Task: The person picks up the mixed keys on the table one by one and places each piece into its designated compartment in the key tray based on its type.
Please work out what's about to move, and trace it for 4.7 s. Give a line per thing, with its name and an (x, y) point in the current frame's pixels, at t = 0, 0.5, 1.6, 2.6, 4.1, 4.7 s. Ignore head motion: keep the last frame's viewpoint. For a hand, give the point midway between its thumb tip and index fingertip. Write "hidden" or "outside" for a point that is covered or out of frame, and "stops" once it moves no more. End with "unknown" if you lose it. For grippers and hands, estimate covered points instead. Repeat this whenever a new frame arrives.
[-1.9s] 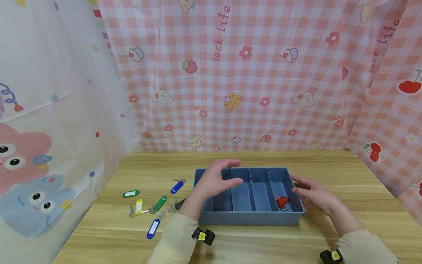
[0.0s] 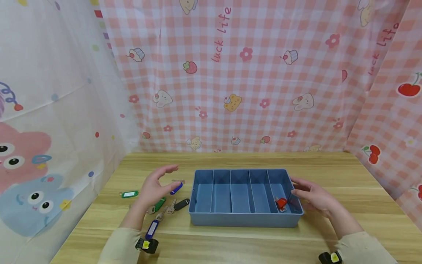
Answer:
left hand: (180, 173) (164, 173) (131, 172) (127, 188) (130, 193) (129, 196)

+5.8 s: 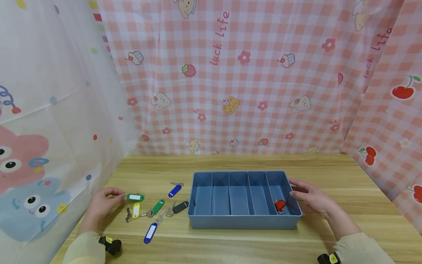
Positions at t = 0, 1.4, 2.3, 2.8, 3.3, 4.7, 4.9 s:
key with green tag: (134, 197) (143, 188) (168, 178) (182, 176) (198, 174) (244, 173) (249, 174)
left hand: (129, 192) (141, 178) (165, 170) (180, 166) (195, 165) (241, 163) (245, 163)

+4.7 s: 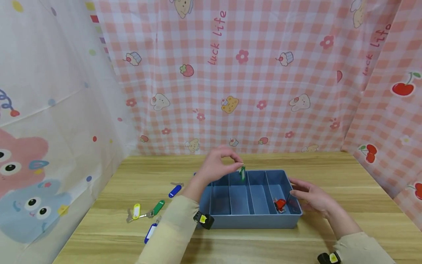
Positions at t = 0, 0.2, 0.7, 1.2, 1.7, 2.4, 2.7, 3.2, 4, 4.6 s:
key with green tag: (243, 173) (248, 174) (256, 178) (258, 179) (258, 179) (260, 184) (258, 190) stops
left hand: (240, 162) (244, 162) (255, 167) (257, 168) (257, 169) (259, 169) (259, 167) (262, 170) (253, 172) (236, 174)

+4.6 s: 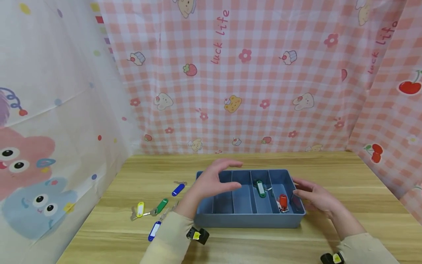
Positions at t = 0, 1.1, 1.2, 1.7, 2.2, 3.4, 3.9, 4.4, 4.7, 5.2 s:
left hand: (239, 173) (205, 173) (201, 173) (185, 177) (174, 186) (161, 202) (161, 207) stops

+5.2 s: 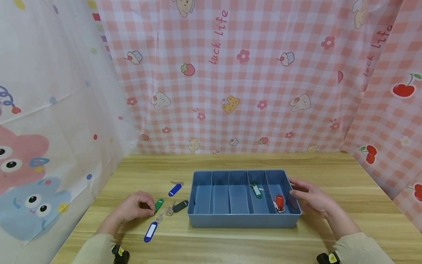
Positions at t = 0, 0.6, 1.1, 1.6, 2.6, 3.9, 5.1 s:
key with green tag: (158, 205) (158, 203) (157, 200) (157, 202) (166, 188) (191, 176) (219, 172)
left hand: (156, 208) (156, 202) (156, 196) (156, 192) (165, 178) (189, 165) (217, 161)

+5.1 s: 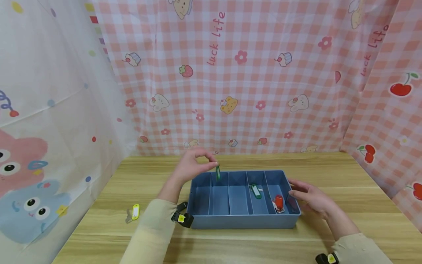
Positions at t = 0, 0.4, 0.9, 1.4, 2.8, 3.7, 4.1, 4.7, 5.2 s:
key with green tag: (218, 173) (230, 175) (243, 179) (256, 185) (265, 194) (259, 204) stops
left hand: (215, 162) (228, 164) (241, 168) (256, 174) (263, 182) (262, 178) (262, 175) (254, 175) (244, 177)

